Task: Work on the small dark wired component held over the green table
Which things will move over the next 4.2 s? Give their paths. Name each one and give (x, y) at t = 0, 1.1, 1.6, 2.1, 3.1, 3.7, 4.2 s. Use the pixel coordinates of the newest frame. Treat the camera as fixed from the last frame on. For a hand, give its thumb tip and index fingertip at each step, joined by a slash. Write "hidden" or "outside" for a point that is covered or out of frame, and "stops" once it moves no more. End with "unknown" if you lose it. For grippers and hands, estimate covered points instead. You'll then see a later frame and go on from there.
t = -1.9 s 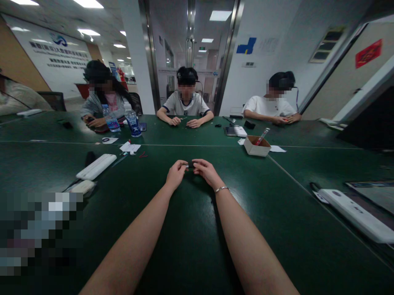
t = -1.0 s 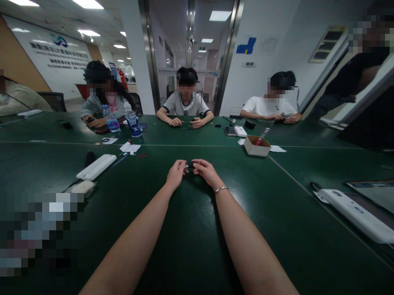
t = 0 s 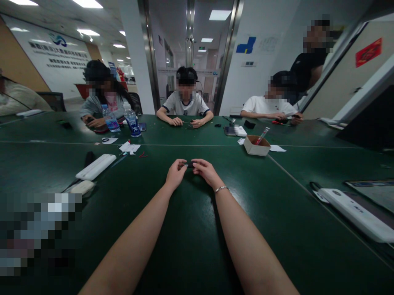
right hand: (193, 165)/(192, 161) (193, 164)/(192, 161) (193, 163)/(192, 160) (192, 164)/(191, 161) (192, 168)/(190, 163) (192, 168)/(190, 163) (189, 172)/(189, 167)

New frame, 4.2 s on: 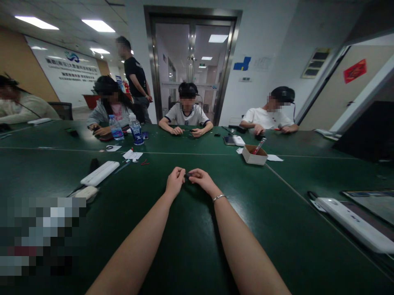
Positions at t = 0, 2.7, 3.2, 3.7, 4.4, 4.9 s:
small dark wired component with metal tip: (187, 176) (188, 170) (187, 170) (185, 169) (191, 168) (188, 170)
left hand: (185, 170)/(185, 173) (191, 170)/(193, 169) (191, 171)/(191, 168) (190, 170)/(190, 166) (189, 164)/(189, 164) (185, 165)/(185, 174)

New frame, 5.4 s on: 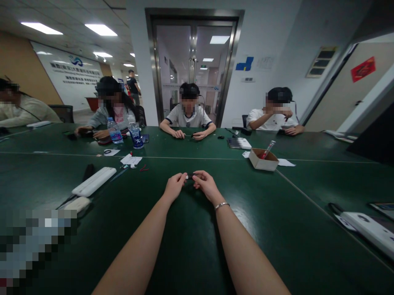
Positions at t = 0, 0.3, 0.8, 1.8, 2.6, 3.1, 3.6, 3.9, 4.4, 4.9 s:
left hand: (186, 174)/(185, 182) (188, 177)/(187, 176) (185, 174)/(185, 171) (186, 176)/(188, 174) stops

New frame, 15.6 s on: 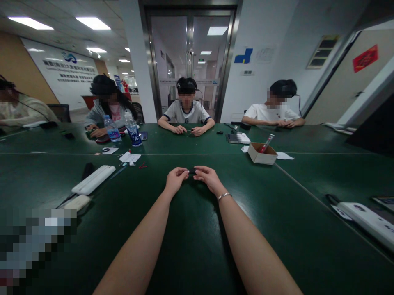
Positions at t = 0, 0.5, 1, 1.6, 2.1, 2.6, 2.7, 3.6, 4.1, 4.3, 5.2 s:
left hand: (189, 171)/(188, 170) (187, 169)/(187, 175) (185, 167)/(185, 180) (185, 167)/(185, 180) (186, 168)/(186, 176) (186, 170)/(186, 171) (187, 170)/(186, 170) (186, 170)/(186, 168) stops

